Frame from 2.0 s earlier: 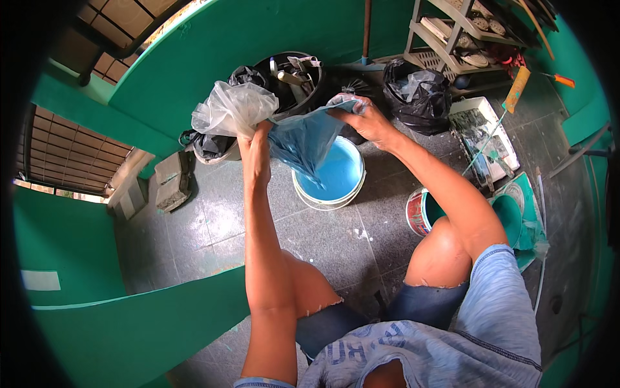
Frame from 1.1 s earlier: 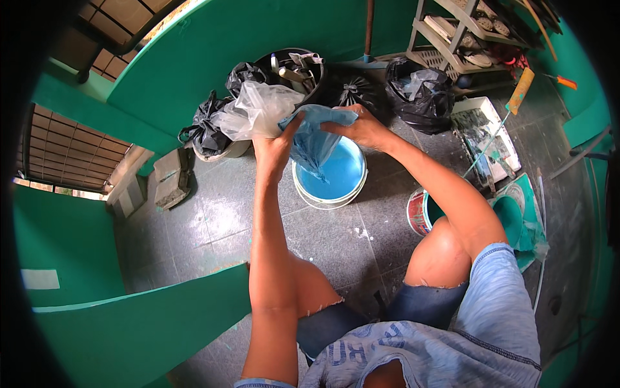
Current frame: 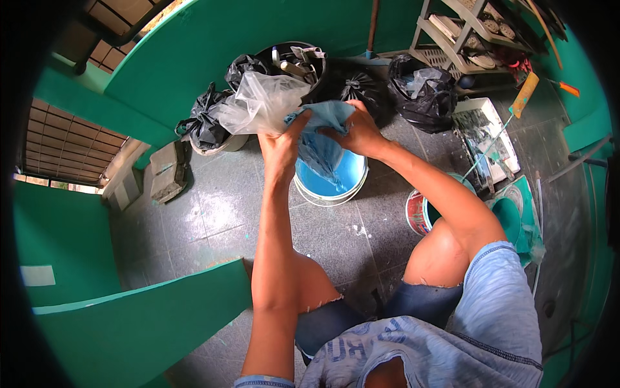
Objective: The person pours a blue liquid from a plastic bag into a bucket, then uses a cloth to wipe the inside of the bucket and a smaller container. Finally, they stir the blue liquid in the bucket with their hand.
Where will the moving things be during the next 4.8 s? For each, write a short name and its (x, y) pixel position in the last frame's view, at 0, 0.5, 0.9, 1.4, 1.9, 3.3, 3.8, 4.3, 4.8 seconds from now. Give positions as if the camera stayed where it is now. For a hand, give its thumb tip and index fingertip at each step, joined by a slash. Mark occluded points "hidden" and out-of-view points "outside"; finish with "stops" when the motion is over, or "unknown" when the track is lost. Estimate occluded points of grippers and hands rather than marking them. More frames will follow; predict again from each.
clear plastic bag with blue paint: (304, 120) (296, 111) (298, 114) (298, 112) (295, 113) (292, 113) (300, 108) (302, 116) (299, 110)
left hand: (310, 115)/(297, 103) (298, 107)/(288, 98) (302, 109)/(290, 99) (309, 110)/(297, 100) (298, 107)/(288, 98) (282, 117)/(269, 106) (304, 116)/(296, 100) (299, 118)/(286, 104) (290, 114)/(281, 102)
right hand: (323, 134)/(327, 124) (324, 149)/(328, 128) (328, 126)/(331, 115) (321, 126)/(326, 110) (334, 137)/(338, 126) (334, 114)/(333, 110) (313, 131)/(314, 117) (317, 145)/(326, 125) (317, 117)/(318, 116)

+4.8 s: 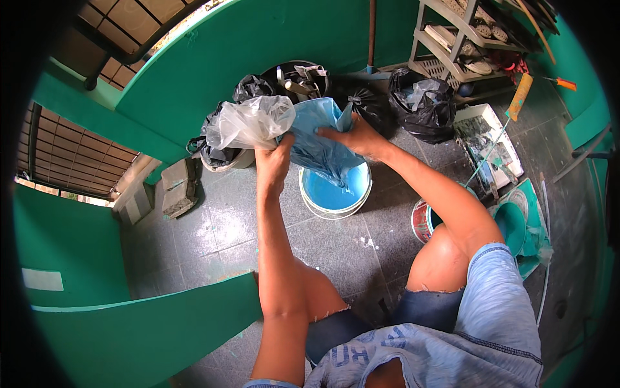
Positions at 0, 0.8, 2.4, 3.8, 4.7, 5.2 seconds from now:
clear plastic bag with blue paint: (302, 128) (305, 132) (309, 133) (306, 141) stops
left hand: (294, 132)/(285, 121) (307, 134)/(294, 118) (301, 144)/(294, 139) (314, 143)/(307, 143) (318, 148)/(313, 144) (316, 144)/(314, 144)
right hand: (320, 134)/(321, 133) (321, 161)/(323, 141) (328, 138)/(329, 133) (328, 164)/(328, 151) (327, 164)/(325, 152) (316, 162)/(318, 139)

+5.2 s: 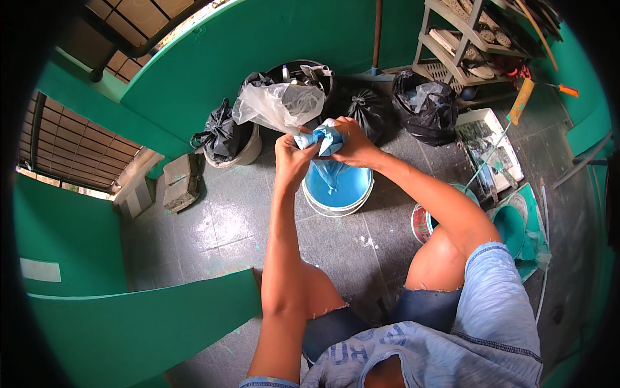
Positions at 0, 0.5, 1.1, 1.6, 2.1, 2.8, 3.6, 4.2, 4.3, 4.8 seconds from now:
left hand: (321, 141)/(319, 142) (327, 146)/(327, 144) (330, 146)/(328, 142) (323, 145)/(319, 141) (321, 144)/(319, 137) (314, 144)/(312, 137) (311, 138)/(306, 130) (306, 141)/(302, 133) (311, 140)/(308, 135) (316, 137)/(316, 135)
right hand: (320, 160)/(323, 137) (327, 162)/(324, 143) (336, 161)/(334, 154) (341, 169)/(333, 153) (335, 145)/(329, 133) (332, 156)/(330, 143) (333, 145)/(331, 132) (325, 150)/(317, 136) (328, 145)/(321, 135) (335, 140)/(331, 130)

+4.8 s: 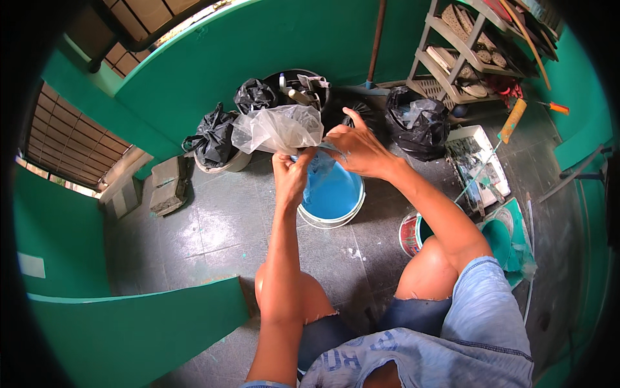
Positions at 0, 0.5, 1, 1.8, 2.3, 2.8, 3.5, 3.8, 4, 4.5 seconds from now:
clear plastic bag with blue paint: (304, 144) (310, 145) (316, 148) (315, 143) (317, 147) (309, 151) (312, 146) stops
left hand: (313, 148)/(314, 146) (318, 147)/(315, 143) (314, 141)/(313, 137) (319, 143)/(320, 137) (318, 147)/(322, 145) (302, 133)/(299, 127) (315, 141)/(313, 132) (308, 134)/(302, 127) (307, 135)/(302, 127) (317, 140)/(315, 134)
right hand: (331, 152)/(328, 142) (341, 152)/(335, 144) (342, 141)/(340, 140) (331, 148)/(329, 136) (327, 159)/(331, 147) (340, 153)/(344, 148) (330, 156)/(332, 140) (348, 159)/(354, 152) (354, 163)/(363, 155) (331, 164)/(335, 149)

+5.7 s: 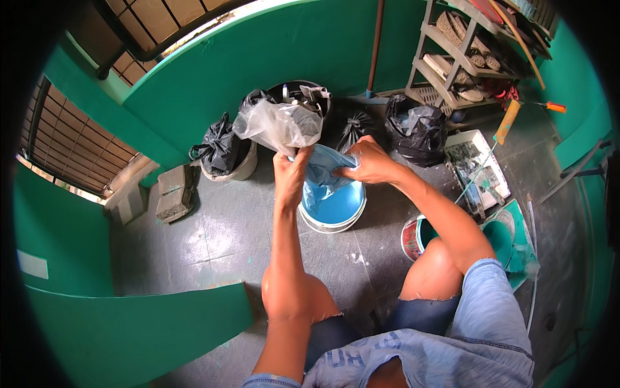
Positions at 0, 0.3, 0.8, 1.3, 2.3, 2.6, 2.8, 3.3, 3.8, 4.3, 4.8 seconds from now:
clear plastic bag with blue paint: (314, 155) (311, 146) (313, 143) (313, 144) (320, 147) (326, 148) (326, 153) (324, 152) (324, 154) (331, 157) (324, 153)
left hand: (312, 143)/(308, 136) (322, 153)/(320, 147) (312, 146)/(316, 141) (329, 149)/(324, 148) (327, 149)/(325, 145) (330, 154)/(329, 146) (332, 157)/(330, 152) (335, 159)/(334, 156) (330, 157)/(327, 153) (333, 158)/(333, 157) (331, 155)/(328, 155)
right hand: (339, 175)/(348, 168) (334, 160)/(344, 157) (345, 171)/(358, 163) (341, 167)/(349, 160) (348, 147)/(352, 142) (346, 157)/(350, 145) (349, 161)/(353, 147) (354, 167)/(360, 151) (363, 167)/(372, 158) (356, 159)/(357, 151) (366, 164)/(368, 149)

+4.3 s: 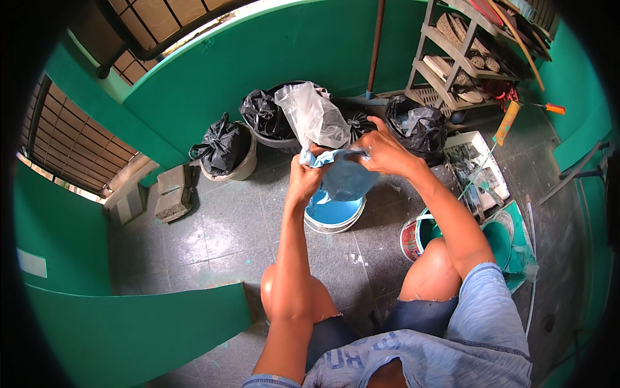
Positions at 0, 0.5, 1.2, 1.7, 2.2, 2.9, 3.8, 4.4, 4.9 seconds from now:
clear plastic bag with blue paint: (329, 157) (323, 153) (322, 152) (307, 148) (311, 144) (311, 143) (311, 149) (319, 151) (314, 150)
left hand: (332, 158)/(331, 158) (329, 155)/(326, 156) (324, 153)/(322, 153) (294, 140)/(294, 137) (294, 138)/(292, 132) (314, 151)/(312, 144) (319, 152)/(317, 152) (329, 157)/(326, 156) (319, 152)/(318, 151)
right hand: (355, 160)/(355, 151) (364, 164)/(367, 150) (363, 174)/(375, 165) (365, 143)/(369, 134) (358, 139)/(353, 134) (349, 148)/(346, 138) (347, 169)/(360, 167) (345, 174)/(350, 162) (348, 176)/(357, 167)

